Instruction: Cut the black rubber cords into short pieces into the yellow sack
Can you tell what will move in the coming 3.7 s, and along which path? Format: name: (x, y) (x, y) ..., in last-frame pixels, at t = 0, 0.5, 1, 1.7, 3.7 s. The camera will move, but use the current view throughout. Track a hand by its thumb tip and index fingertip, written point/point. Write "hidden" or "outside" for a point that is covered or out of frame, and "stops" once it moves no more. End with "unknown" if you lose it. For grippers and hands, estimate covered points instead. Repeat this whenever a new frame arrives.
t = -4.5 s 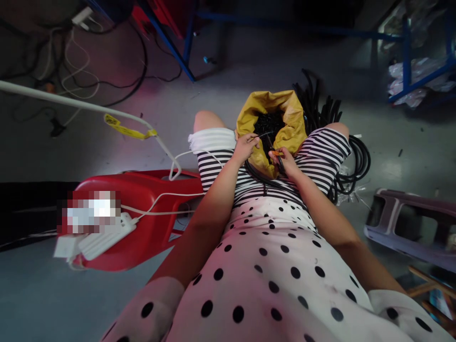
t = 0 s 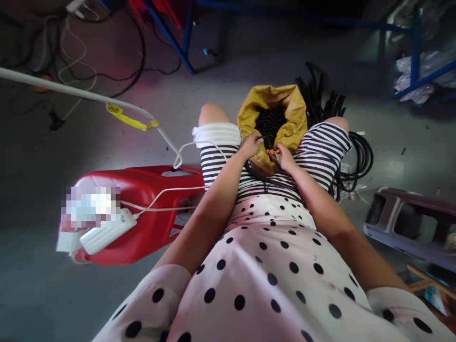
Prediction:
left hand: (261, 140)/(262, 139) (262, 145)/(265, 143) (261, 143)/(263, 141) (257, 132)/(257, 131) (257, 132)/(257, 135)

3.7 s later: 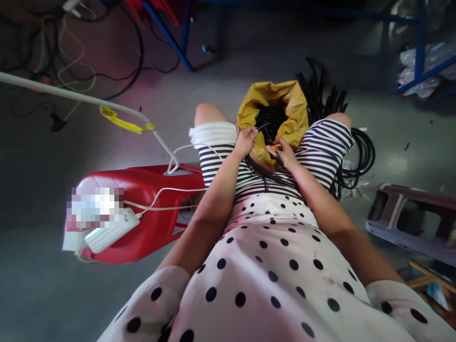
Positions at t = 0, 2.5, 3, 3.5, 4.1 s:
left hand: (257, 130)/(257, 133) (264, 142)/(269, 139) (263, 141)/(267, 138) (264, 144)/(269, 140) (262, 140)/(266, 137)

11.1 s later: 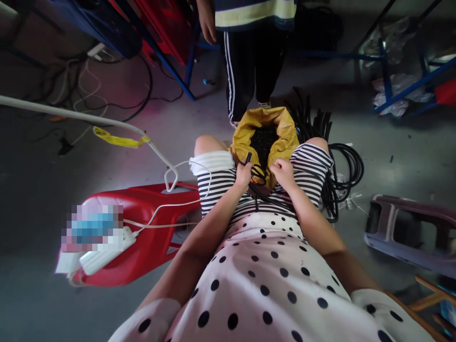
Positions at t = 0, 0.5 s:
right hand: (269, 165)/(279, 169) (260, 166)/(272, 169)

